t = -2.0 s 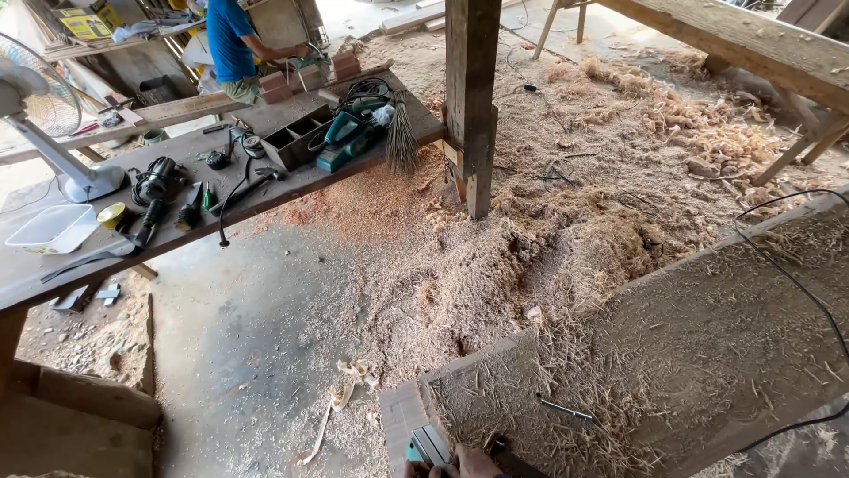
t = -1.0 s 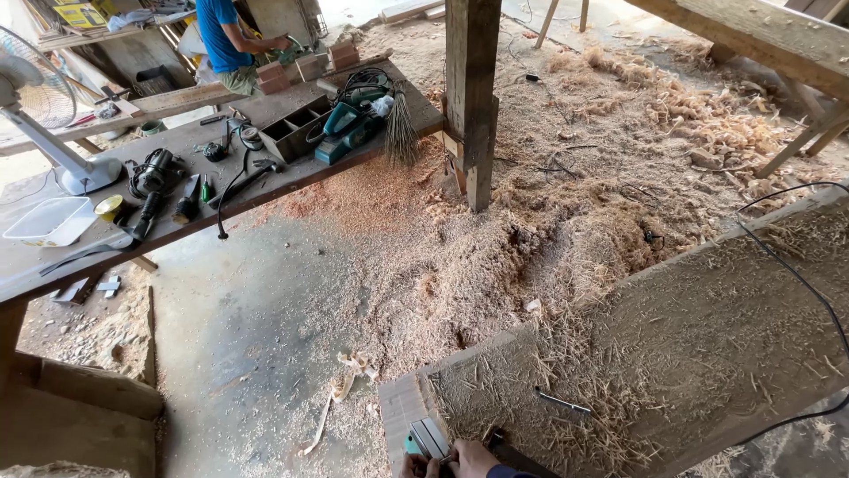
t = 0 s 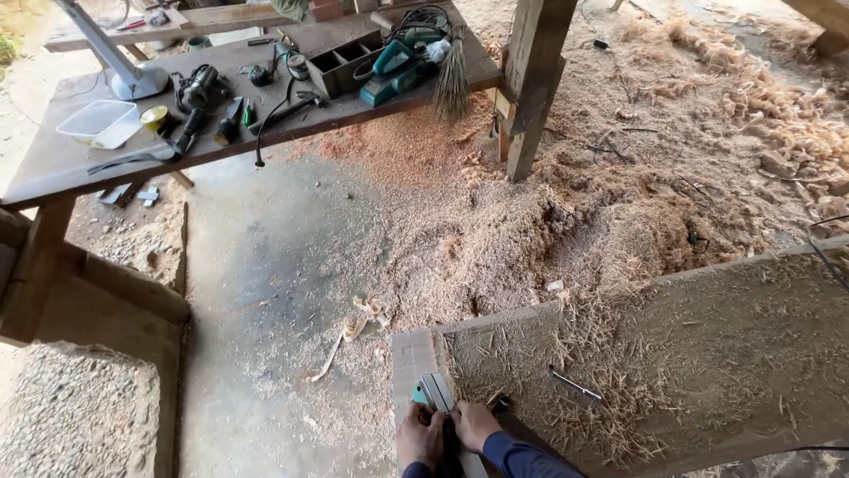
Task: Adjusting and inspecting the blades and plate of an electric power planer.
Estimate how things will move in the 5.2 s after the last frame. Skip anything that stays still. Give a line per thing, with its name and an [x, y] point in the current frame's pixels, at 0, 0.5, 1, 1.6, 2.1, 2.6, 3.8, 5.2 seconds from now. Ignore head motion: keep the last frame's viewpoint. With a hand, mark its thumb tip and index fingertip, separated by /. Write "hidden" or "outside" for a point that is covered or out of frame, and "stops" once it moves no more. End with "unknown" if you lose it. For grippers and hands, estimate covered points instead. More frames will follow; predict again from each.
green electric planer: [446, 425] [446, 437] [451, 445] stops

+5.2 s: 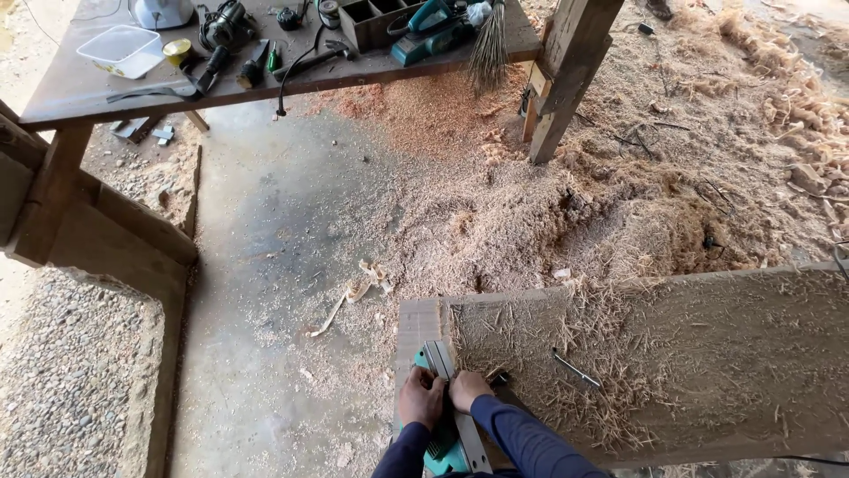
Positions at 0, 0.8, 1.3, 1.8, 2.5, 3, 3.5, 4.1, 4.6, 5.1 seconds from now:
green electric planer: [448, 416] [455, 407] [451, 406] [447, 407] [445, 418] [425, 414] [418, 408] [422, 398] stops
left hand: [440, 377]/[430, 378] [434, 376]/[427, 379] [430, 369]/[422, 372] [433, 369]/[422, 369] [413, 368]/[436, 345] [435, 370]/[433, 373] [417, 374]/[431, 381] [420, 364]/[438, 363] [421, 363]/[437, 363] [414, 374]/[412, 375]
right hand: [453, 380]/[461, 386] [468, 359]/[471, 358] [768, 424]/[741, 413] outside unknown

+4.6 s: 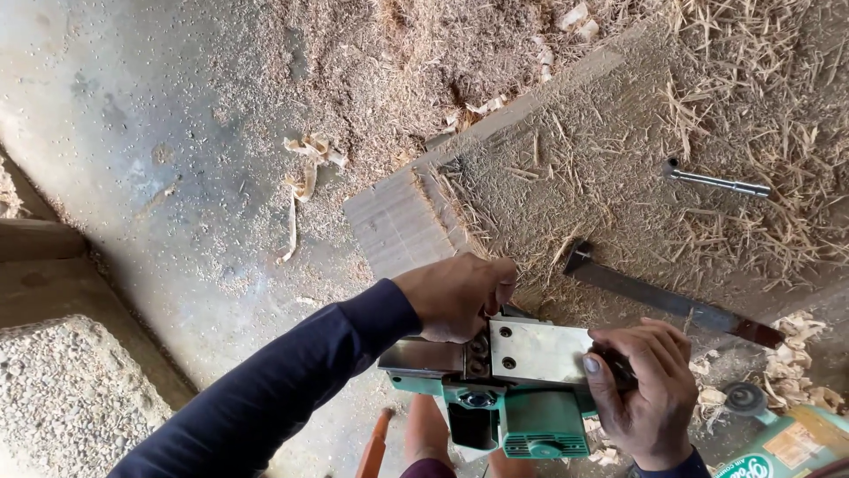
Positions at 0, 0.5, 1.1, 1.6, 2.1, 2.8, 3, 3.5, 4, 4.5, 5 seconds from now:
green electric planer: [504, 376] [510, 378] [512, 372] [531, 371] [530, 371] [531, 376] [530, 374] [524, 362] [532, 363] stops
steel ruler with black taped end: [673, 300] [673, 300] [673, 300] [673, 300] [679, 306] [666, 327] [656, 334] [640, 324] [657, 320] [662, 314] [665, 322]
left hand: [474, 316]/[497, 299] [479, 360]/[475, 357] [482, 364]/[479, 362] [469, 394]/[491, 327] [466, 419]/[479, 293] [468, 426]/[488, 302] [468, 425]/[488, 300] [461, 412]/[491, 296] [490, 365]/[491, 300] stops
right hand: [590, 351]/[598, 335] [588, 354]/[595, 336] [589, 348]/[595, 332] [674, 303]/[657, 289] [643, 303]/[655, 280] [596, 325]/[599, 300] [582, 330]/[580, 314] [561, 319]/[562, 304] [571, 307]/[567, 292] stops

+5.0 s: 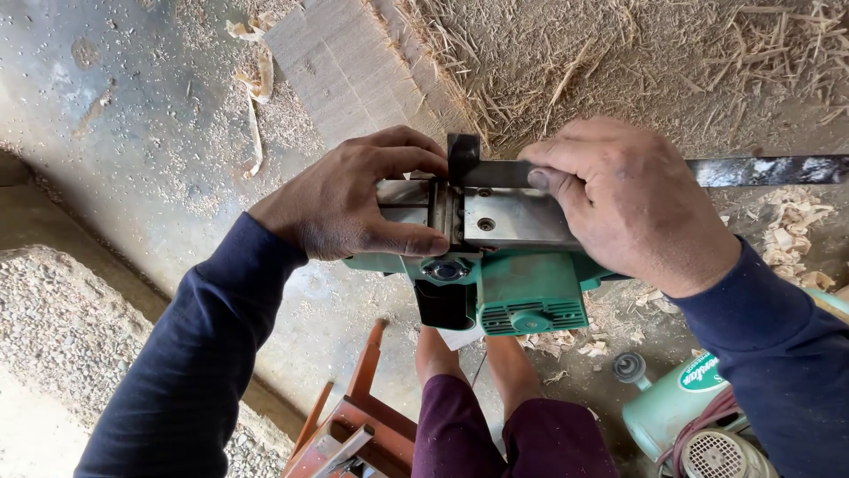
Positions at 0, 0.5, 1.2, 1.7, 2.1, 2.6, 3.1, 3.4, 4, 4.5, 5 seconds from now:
steel ruler with black taped end: [655, 171] [659, 178] [690, 184] [682, 203] [670, 209] [667, 213] [673, 220] [671, 230] [663, 234] [661, 225] [676, 187]
left hand: [442, 251]/[444, 176] [440, 248]/[444, 179] [437, 245]/[451, 180] [438, 248]/[449, 172] [439, 291]/[447, 153] [450, 283]/[463, 153] [451, 279]/[473, 151] [446, 279]/[470, 153] [446, 280]/[471, 151] [444, 276]/[470, 148] [438, 275]/[454, 157]
right hand: [537, 171]/[530, 155] [542, 181]/[538, 170] [554, 184]/[553, 172] [562, 193]/[556, 178] [557, 208]/[550, 187] [549, 213]/[542, 194] [558, 214]/[553, 196] [571, 216]/[567, 201] [558, 216]/[552, 198] [560, 212]/[558, 194] [558, 161]/[555, 147]

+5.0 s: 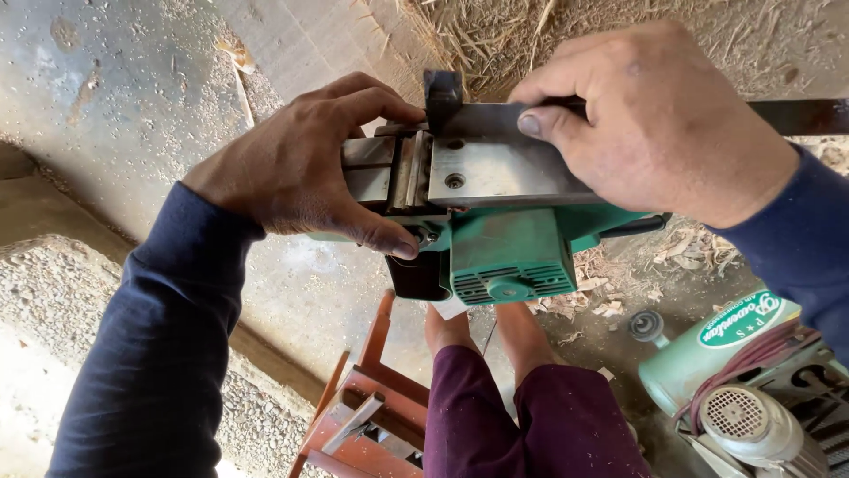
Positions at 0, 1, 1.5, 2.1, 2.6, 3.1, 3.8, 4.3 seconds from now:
green electric planer: [475, 202] [488, 201] [487, 222] [486, 219] [485, 225] [483, 227] [477, 226] [485, 207]
steel ruler with black taped end: [650, 119] [623, 102] [575, 78] [500, 115] [498, 120] [494, 122] [618, 146] [616, 117]
left hand: [407, 251]/[418, 120] [414, 255]/[423, 115] [411, 259]/[409, 132] [417, 238]/[399, 147] [412, 234]/[398, 149] [407, 234]/[399, 148] [405, 279]/[408, 133] [410, 267]/[420, 115]
right hand: [531, 114]/[528, 98] [521, 113]/[525, 91] [497, 73]/[508, 62] [434, 135]/[431, 141] [428, 136]/[434, 145] [430, 139]/[426, 150] [501, 150]/[509, 128] [498, 126]/[510, 113]

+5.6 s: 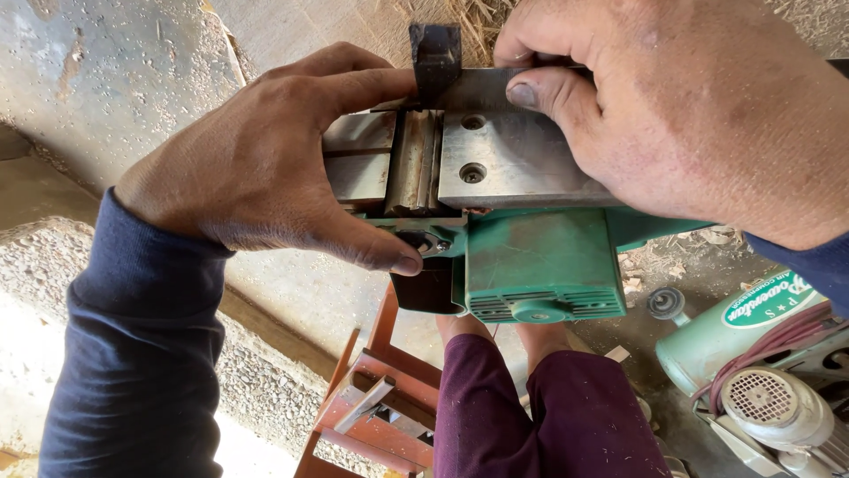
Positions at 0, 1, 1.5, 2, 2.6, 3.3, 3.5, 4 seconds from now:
green electric planer: [504, 200] [501, 201] [502, 200] [496, 201] [476, 210] stops
steel ruler with black taped end: [655, 85] [649, 86] [645, 87] [642, 89] [648, 152] [637, 157] stops
left hand: [407, 272]/[414, 77] [412, 266]/[416, 92] [412, 269]/[417, 89] [409, 270]/[421, 92] stops
right hand: [517, 96]/[522, 76] [509, 97]/[516, 78] [507, 99]/[509, 75] [505, 94]/[513, 82] [508, 168]/[507, 143] [493, 173]/[498, 151] [498, 178]/[497, 155] [500, 171]/[503, 149]

